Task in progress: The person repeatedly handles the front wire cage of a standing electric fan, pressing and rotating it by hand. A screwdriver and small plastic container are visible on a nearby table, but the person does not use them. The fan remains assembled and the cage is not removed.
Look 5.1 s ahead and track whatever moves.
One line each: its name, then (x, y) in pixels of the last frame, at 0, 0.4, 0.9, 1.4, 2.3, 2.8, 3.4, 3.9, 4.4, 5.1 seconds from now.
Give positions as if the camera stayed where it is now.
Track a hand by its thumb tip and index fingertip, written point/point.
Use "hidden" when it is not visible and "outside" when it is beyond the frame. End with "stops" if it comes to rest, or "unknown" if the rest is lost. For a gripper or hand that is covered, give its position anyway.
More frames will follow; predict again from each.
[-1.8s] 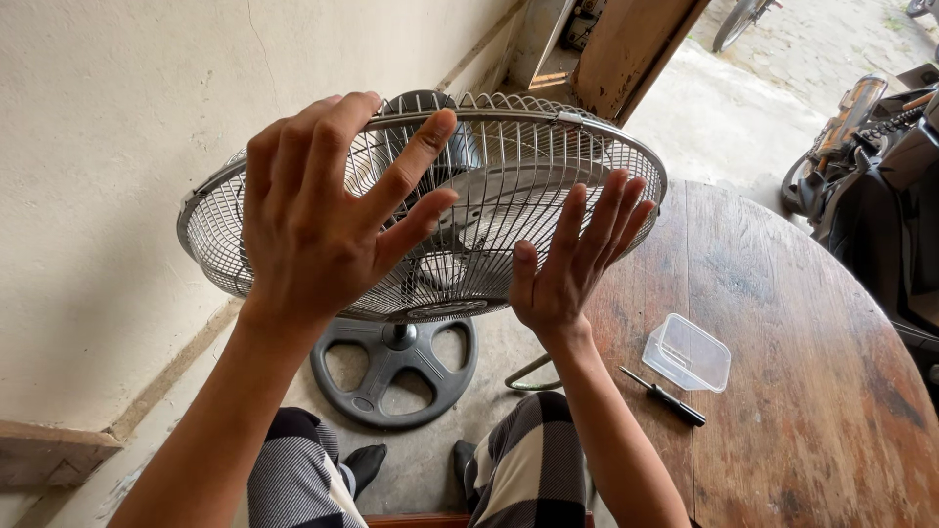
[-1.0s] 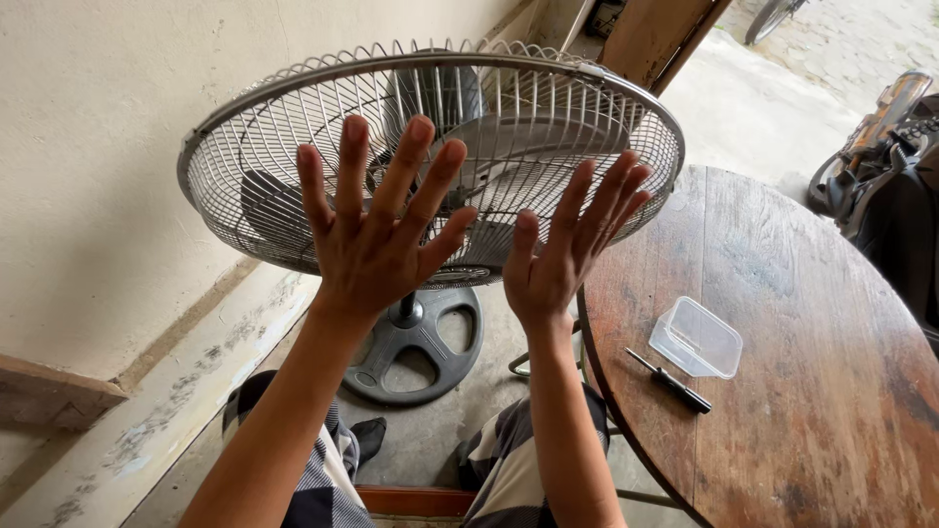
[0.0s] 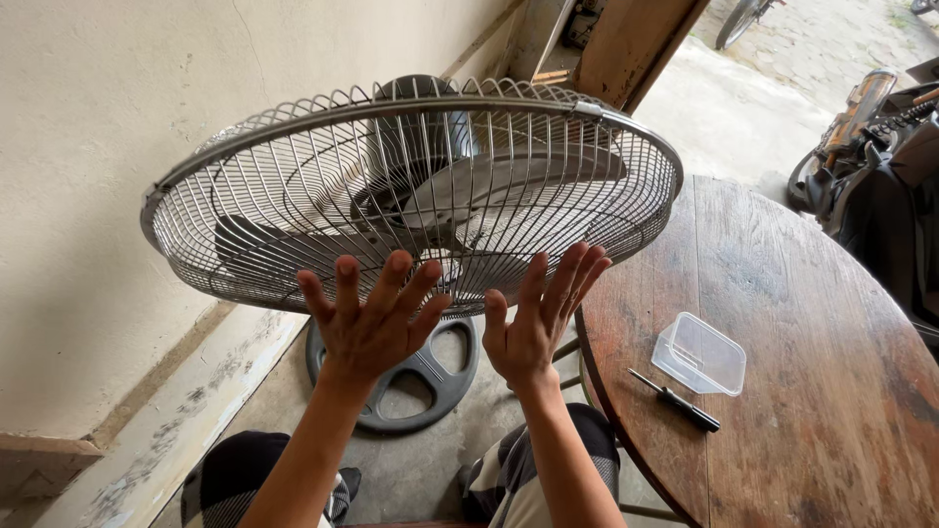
standing electric fan with wire cage: (414, 201) (403, 194) (391, 188) (386, 192) (371, 199) (388, 218) (407, 233) (394, 229) (391, 229) (385, 224)
left hand: (447, 296)/(436, 263) (426, 312)/(406, 281) (391, 308)/(366, 271) (406, 312)/(396, 282) (425, 325)/(398, 295) (514, 349)/(536, 314) (562, 337)/(544, 299) (533, 330)/(523, 301) (528, 348)/(516, 311) (534, 318)/(526, 317)
right hand: (492, 289)/(544, 255) (503, 290)/(549, 256) (517, 288)/(560, 258) (537, 293)/(605, 265) (538, 327)/(619, 269) (527, 330)/(600, 288) (541, 371)/(578, 311) (552, 350)/(571, 337) (550, 360)/(566, 343) (549, 355)/(567, 345)

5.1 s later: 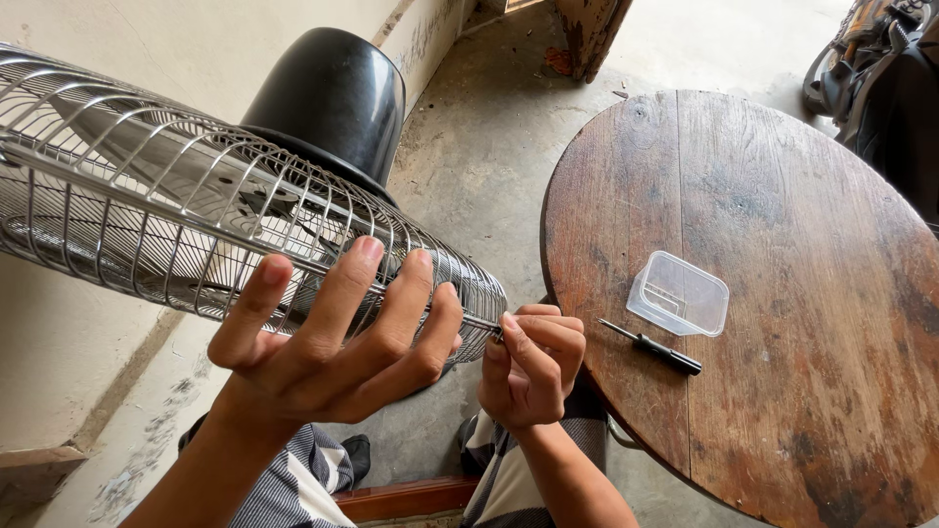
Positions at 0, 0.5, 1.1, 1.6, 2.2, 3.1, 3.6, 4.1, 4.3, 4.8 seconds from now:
standing electric fan with wire cage: (249, 210) (250, 210) (260, 230) (263, 240) (262, 244) (262, 236) (277, 214) (287, 202) (296, 200) (276, 201)
left hand: (449, 301)/(439, 301) (453, 335)/(434, 294) (427, 379)/(441, 340) (440, 390)/(422, 380) (417, 386)/(393, 361) (412, 371)/(397, 354) (424, 359)/(418, 346) (432, 361)/(436, 337) (430, 369)/(444, 341) (352, 363)/(313, 342)
right hand: (490, 337)/(509, 325) (490, 337)/(504, 311) (498, 359)/(494, 276) (496, 361)/(497, 275) (511, 353)/(494, 294) (495, 338)/(479, 294) (516, 336)/(490, 307) (525, 347)/(490, 300) (518, 359)/(498, 301) (528, 357)/(528, 299)

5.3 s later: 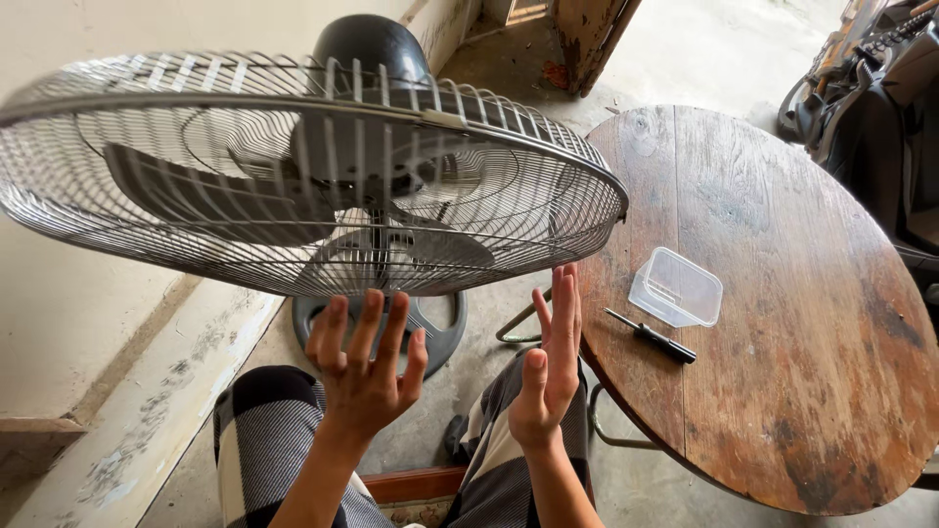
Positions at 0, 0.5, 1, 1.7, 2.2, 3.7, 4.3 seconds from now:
standing electric fan with wire cage: (337, 176) (334, 176) (323, 197) (366, 201) (401, 202) (452, 185) (453, 184)
left hand: (418, 333)/(402, 299) (331, 274)/(280, 221) (231, 266)/(94, 134) (242, 331)/(149, 237) (326, 352)/(241, 264) (411, 382)/(398, 334) (409, 390)/(400, 341)
right hand: (540, 347)/(567, 277) (504, 296)/(574, 231) (478, 248)/(573, 169) (562, 207)/(629, 149) (490, 251)/(573, 191) (444, 356)/(520, 294) (447, 358)/(524, 297)

